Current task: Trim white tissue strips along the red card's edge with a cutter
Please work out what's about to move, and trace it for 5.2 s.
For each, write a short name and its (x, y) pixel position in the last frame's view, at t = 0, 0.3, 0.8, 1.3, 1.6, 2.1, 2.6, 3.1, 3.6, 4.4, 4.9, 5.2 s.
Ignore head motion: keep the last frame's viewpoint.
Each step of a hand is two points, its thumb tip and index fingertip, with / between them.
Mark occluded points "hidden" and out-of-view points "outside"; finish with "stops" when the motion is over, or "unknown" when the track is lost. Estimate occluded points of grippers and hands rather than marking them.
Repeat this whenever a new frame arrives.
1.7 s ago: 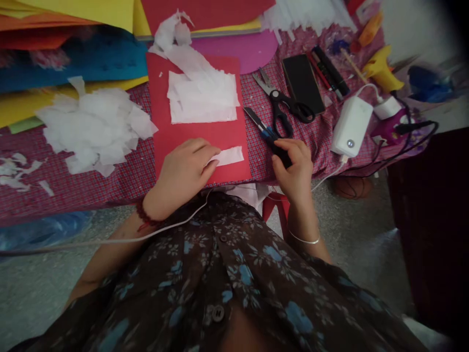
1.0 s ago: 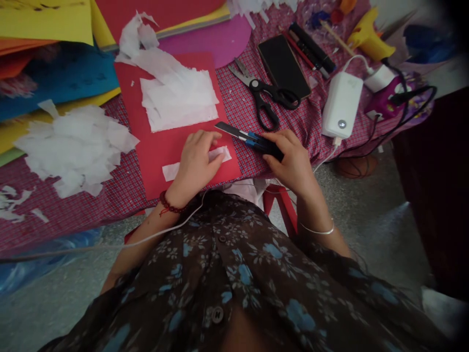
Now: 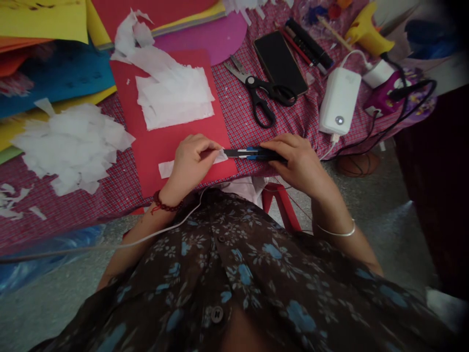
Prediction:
blue and black utility knife: (256, 154) (253, 154) (247, 156) (249, 161) (256, 168) (252, 161) (247, 164) (246, 160) (235, 161) (232, 158) stops
white tissue strip: (193, 162) (193, 163) (200, 161) (213, 164) (215, 165) (208, 163) (193, 165) (190, 162) (188, 165) (179, 168) (189, 162) (180, 169)
left hand: (214, 151)/(220, 153) (215, 151)/(221, 149) (220, 143)/(217, 136) (228, 147)/(237, 127) (227, 150)/(239, 129) (232, 144)/(237, 132) (223, 144)/(230, 138) (191, 184)/(195, 163) (174, 166)/(170, 167) (164, 170)/(166, 162) (199, 194)/(195, 162) (180, 161)/(184, 147)
right hand: (271, 160)/(255, 147) (267, 158)/(249, 147) (261, 159)/(243, 150) (261, 165)/(245, 156) (269, 171)/(253, 161) (264, 168)/(249, 155) (259, 166)/(245, 156) (259, 166)/(245, 154) (247, 165)/(231, 155) (245, 161)/(227, 152) (244, 162)/(228, 154) (244, 158)/(227, 151)

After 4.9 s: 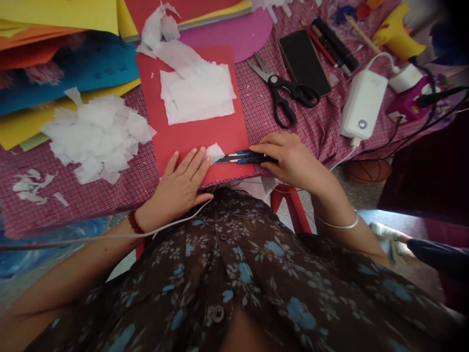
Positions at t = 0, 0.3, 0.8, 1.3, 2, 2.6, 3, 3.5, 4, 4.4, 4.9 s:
blue and black utility knife: (251, 157) (250, 155) (241, 149) (240, 147) (243, 148) (237, 145) (236, 147) (234, 146) (236, 148) (244, 155) (244, 153)
white tissue strip: (206, 158) (197, 165) (200, 163) (198, 163) (195, 168) (192, 171) (194, 174) stops
left hand: (214, 191)/(211, 159) (199, 157)/(201, 143) (200, 155)/(203, 136) (208, 164)/(205, 138) (194, 152)/(205, 138) (211, 160)/(213, 136) (212, 153)/(211, 154) (208, 149)/(209, 130) (210, 151)/(210, 127) (208, 150)/(211, 127) (197, 157)/(197, 134)
right hand: (261, 161)/(245, 152) (261, 157)/(244, 149) (255, 148)/(235, 143) (254, 145)/(234, 141) (258, 146)/(237, 143) (251, 143)/(232, 139) (251, 145)/(232, 143) (251, 144)/(230, 141) (251, 146)/(232, 144) (258, 155)/(240, 151) (257, 155)/(240, 149)

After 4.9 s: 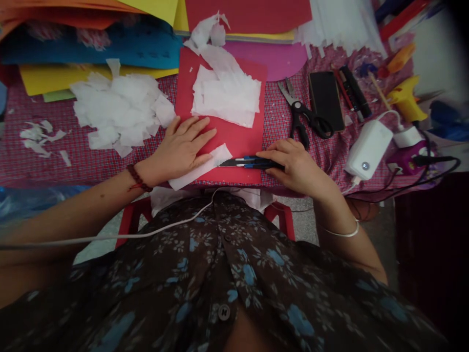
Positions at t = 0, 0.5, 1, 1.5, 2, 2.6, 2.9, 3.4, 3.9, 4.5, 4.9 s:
blue and black utility knife: (255, 162) (251, 158) (250, 153) (245, 154) (248, 158) (258, 166) (257, 161) (254, 158) (253, 155) (249, 157) (244, 157)
right hand: (268, 167)/(252, 157) (264, 159)/(247, 152) (265, 154)/(247, 147) (259, 155)/(241, 148) (260, 159)/(243, 154) (270, 169)/(254, 159) (270, 165)/(255, 155) (267, 161)/(251, 152) (266, 160)/(250, 150) (263, 160)/(246, 151) (259, 158)/(241, 151)

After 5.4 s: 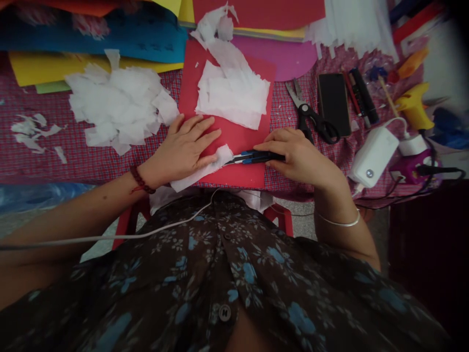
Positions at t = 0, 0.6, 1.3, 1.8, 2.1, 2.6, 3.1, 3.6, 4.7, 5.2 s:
blue and black utility knife: (253, 157) (247, 159) (234, 164) (234, 165) (238, 171) (234, 169) (235, 171) (254, 166) (254, 160) (259, 171)
white tissue strip: (202, 170) (201, 171) (201, 172) (203, 171) (204, 172) (202, 172) (202, 175) (222, 164) (226, 158) (230, 159)
left hand: (217, 153)/(220, 134) (214, 153)/(220, 134) (216, 152)/(221, 134) (210, 158)/(214, 137) (210, 159)/(215, 138) (209, 159)/(216, 138) (214, 155)/(215, 154) (235, 151)/(235, 155) (225, 150)/(233, 131) (225, 151)/(234, 131)
right hand: (267, 160)/(250, 151) (261, 162)/(242, 154) (249, 165)/(229, 159) (248, 165)/(229, 162) (253, 173)/(233, 168) (250, 171)/(230, 165) (250, 172)/(231, 166) (268, 168)/(251, 159) (267, 165)/(249, 158) (271, 176)/(257, 165)

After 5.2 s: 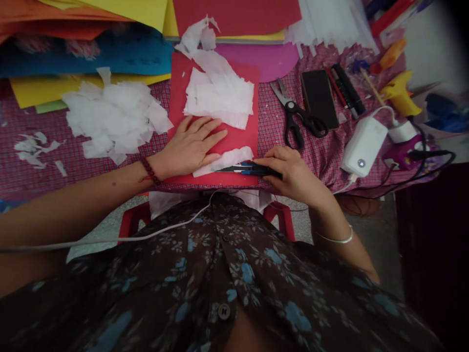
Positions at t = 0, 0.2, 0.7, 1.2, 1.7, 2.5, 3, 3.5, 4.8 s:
blue and black utility knife: (252, 169) (252, 167) (244, 164) (241, 171) (246, 173) (237, 170) (235, 173) (251, 183) (272, 137)
left hand: (218, 153)/(226, 133) (219, 153)/(226, 133) (220, 153)/(227, 133) (219, 153)/(227, 134) (219, 153)/(228, 133) (219, 152)/(225, 136) (212, 162)/(223, 144) (211, 162)/(222, 143) unknown
right hand: (264, 174)/(250, 164) (263, 171)/(248, 162) (259, 167)/(240, 160) (255, 174)/(237, 165) (258, 176)/(242, 166) (249, 173)/(231, 165) (248, 176)/(231, 168) (260, 187)/(248, 176) (278, 151)/(274, 137)

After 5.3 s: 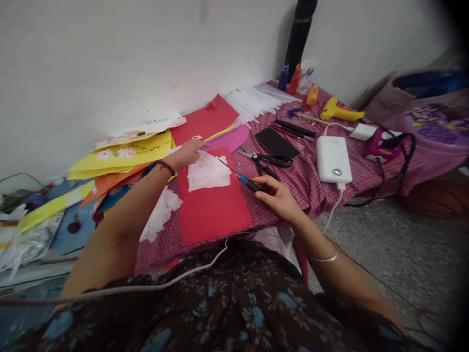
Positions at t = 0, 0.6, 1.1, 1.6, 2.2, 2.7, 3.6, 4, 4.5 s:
blue and black utility knife: (248, 183) (249, 181) (248, 178) (258, 182) stops
white tissue strip: (207, 158) (200, 159) (211, 200) (212, 226) (208, 224) (210, 228) (211, 228) (210, 228) (207, 228)
left hand: (196, 157)/(208, 149) (197, 155)/(192, 153) (201, 214)/(201, 217) (207, 238)/(212, 239) (192, 238)/(194, 243) (194, 238)/(192, 245) (192, 241)/(191, 249) (191, 242)/(188, 235) (194, 242)/(195, 234)
right hand: (252, 194)/(249, 183) (251, 190)/(247, 179) (249, 202)/(240, 182) (222, 230)/(218, 231) (229, 213)/(231, 218) (234, 213)/(237, 219) (233, 214)/(238, 219) (234, 213)/(239, 217) (236, 211)/(237, 213)

